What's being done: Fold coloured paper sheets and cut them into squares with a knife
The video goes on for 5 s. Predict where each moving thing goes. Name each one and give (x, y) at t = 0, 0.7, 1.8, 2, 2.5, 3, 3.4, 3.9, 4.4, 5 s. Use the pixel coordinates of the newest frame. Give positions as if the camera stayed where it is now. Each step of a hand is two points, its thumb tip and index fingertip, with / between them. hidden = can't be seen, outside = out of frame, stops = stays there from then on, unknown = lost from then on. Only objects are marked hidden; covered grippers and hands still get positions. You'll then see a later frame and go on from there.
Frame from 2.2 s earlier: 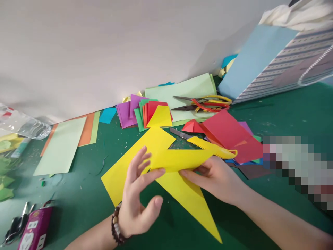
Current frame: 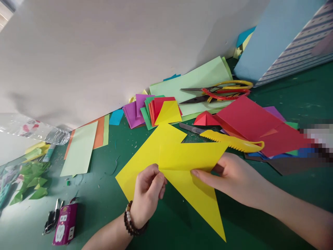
folded yellow paper piece: (191, 172) (191, 174) (177, 164) (177, 164) (186, 187) (186, 187) (185, 187) (213, 233) (174, 179) (154, 171)
yellow utility knife: (221, 138) (221, 138) (221, 138) (221, 138) (221, 138) (221, 138) (221, 138) (221, 138) (209, 136) (218, 160)
left hand: (164, 171)/(163, 187) (160, 173)/(164, 191) (162, 166)/(166, 163) (163, 167)/(165, 164) (161, 170)/(168, 170) (170, 169)/(171, 172) (171, 171)/(171, 174) (192, 213)/(197, 195) (172, 188)/(167, 168) (148, 171)/(151, 165)
right hand: (189, 168)/(181, 166) (190, 171)/(187, 173) (192, 164)/(183, 159) (192, 163)/(186, 161) (196, 164)/(192, 166) (203, 165)/(186, 164) (194, 166)/(195, 174) (209, 181)/(202, 190) (210, 139)/(203, 132) (211, 164)/(204, 159)

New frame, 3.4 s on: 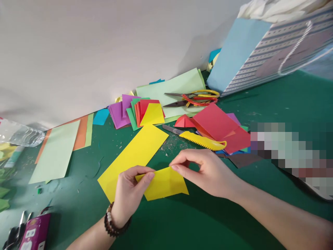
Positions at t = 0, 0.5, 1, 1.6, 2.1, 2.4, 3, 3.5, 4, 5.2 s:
folded yellow paper piece: (165, 184) (186, 223) (156, 177) (138, 172) (144, 181) (144, 180) (150, 185) (149, 186) (148, 186) (89, 175)
yellow utility knife: (195, 138) (195, 138) (187, 138) (190, 159) (182, 157) (186, 155) (183, 153) (185, 152) (179, 159) (152, 112)
left hand: (153, 170)/(153, 173) (169, 207)/(175, 191) (153, 186)/(150, 168) (131, 172)/(135, 166) (142, 180)/(148, 170) (139, 176)/(147, 168) (151, 184)/(154, 177) (151, 184)/(154, 182) (150, 185)/(155, 179) (81, 176)/(101, 152)
right hand: (173, 165)/(173, 172) (184, 176)/(178, 185) (187, 140)/(182, 134) (187, 162)/(182, 157) (182, 159)/(175, 158) (184, 158)/(177, 157) (179, 157)/(171, 158) (183, 156)/(174, 157) (177, 161)/(169, 162) (155, 115)/(131, 96)

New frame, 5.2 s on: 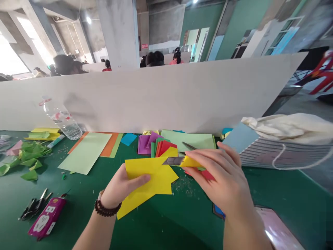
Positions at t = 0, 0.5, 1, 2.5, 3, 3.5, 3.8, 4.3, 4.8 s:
folded yellow paper piece: (149, 176) (145, 173) (144, 171) (147, 167) (148, 169) stops
yellow utility knife: (191, 162) (186, 156) (183, 156) (181, 154) (184, 155) (188, 156) (190, 156) (186, 155) (183, 157)
left hand: (152, 175)/(153, 167) (146, 173)/(152, 165) (145, 173)/(153, 165) (146, 162)/(152, 164) unknown
right hand: (190, 162)/(187, 153) (184, 158)/(182, 151) (181, 158)/(180, 151) (180, 156)/(179, 149) (183, 157)/(180, 150) (188, 156)/(186, 151) (189, 157)/(188, 152) (184, 157)/(184, 151) (182, 158)/(181, 151)

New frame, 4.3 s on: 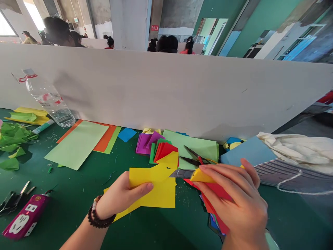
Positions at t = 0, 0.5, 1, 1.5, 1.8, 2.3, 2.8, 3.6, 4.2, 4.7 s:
folded yellow paper piece: (153, 185) (154, 187) (154, 190) (152, 186) (151, 168) (136, 164) (134, 163) (136, 164) stops
yellow utility knife: (201, 176) (197, 176) (202, 178) (196, 178) (199, 177) (177, 181) (177, 182) (182, 181) (184, 181) (182, 179)
left hand: (155, 184)/(158, 180) (155, 186)/(160, 179) (152, 189)/(152, 186) (153, 186)/(154, 184) (145, 178)/(149, 164) (140, 165)/(140, 163) (139, 163)/(134, 150) (142, 163)/(137, 151) (144, 161)/(141, 152) (142, 162)/(143, 155)
right hand: (197, 176)/(200, 171) (194, 176)/(197, 171) (201, 177)/(202, 173) (195, 177)/(197, 171) (189, 176)/(195, 168) (172, 180)/(169, 165) (173, 182)/(169, 169) (178, 181)/(174, 170) (179, 182)/(178, 171) (178, 179)/(178, 172)

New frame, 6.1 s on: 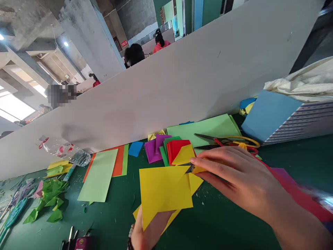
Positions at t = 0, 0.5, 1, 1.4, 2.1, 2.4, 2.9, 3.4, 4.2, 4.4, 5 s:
folded yellow paper piece: (158, 190) (169, 194) (167, 195) (167, 196) (166, 197) (166, 197) (166, 196) (169, 195) (167, 196) (166, 196) (170, 196)
yellow utility knife: (201, 168) (198, 174) (198, 172) (202, 172) (197, 176) (197, 175) (201, 173) (193, 178) (200, 173) (200, 173) (195, 177)
right hand: (201, 170)/(190, 162) (198, 173)/(186, 165) (199, 172)/(189, 167) (202, 171)/(192, 165) (196, 176)/(188, 170) (196, 173)/(188, 168) (201, 173)/(192, 166) (194, 177)/(184, 171) (200, 173)/(191, 167) (200, 172)/(191, 167) (194, 177)/(184, 168)

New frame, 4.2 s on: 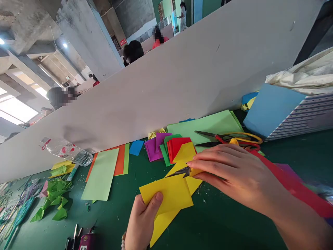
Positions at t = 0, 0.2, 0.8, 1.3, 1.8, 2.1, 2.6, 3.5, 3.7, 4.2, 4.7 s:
folded yellow paper piece: (166, 194) (165, 194) (169, 194) (170, 196) (169, 196) (171, 199) (172, 198) (172, 195) (173, 195) (174, 195) (177, 196)
yellow utility knife: (198, 171) (198, 171) (193, 175) (194, 173) (196, 172) (191, 176) (192, 175) (188, 173) (188, 172) (193, 168) (186, 171)
left hand: (158, 192)/(161, 196) (157, 192)/(158, 199) (157, 194)/(159, 201) (157, 196)/(156, 211) (155, 196)/(152, 212) (159, 198)/(155, 213) (160, 194)/(160, 209) (159, 197)/(163, 211) (160, 195)/(163, 211) (159, 194)/(163, 212) (162, 194)/(169, 207)
right hand: (198, 170)/(189, 165) (199, 170)/(189, 165) (192, 175)/(182, 166) (194, 173)/(187, 167) (196, 172)/(190, 167) (190, 177)/(183, 170) (192, 174)/(184, 169) (190, 174)/(182, 167) (190, 173)/(181, 166) (193, 171)/(184, 163) (193, 171)/(180, 166)

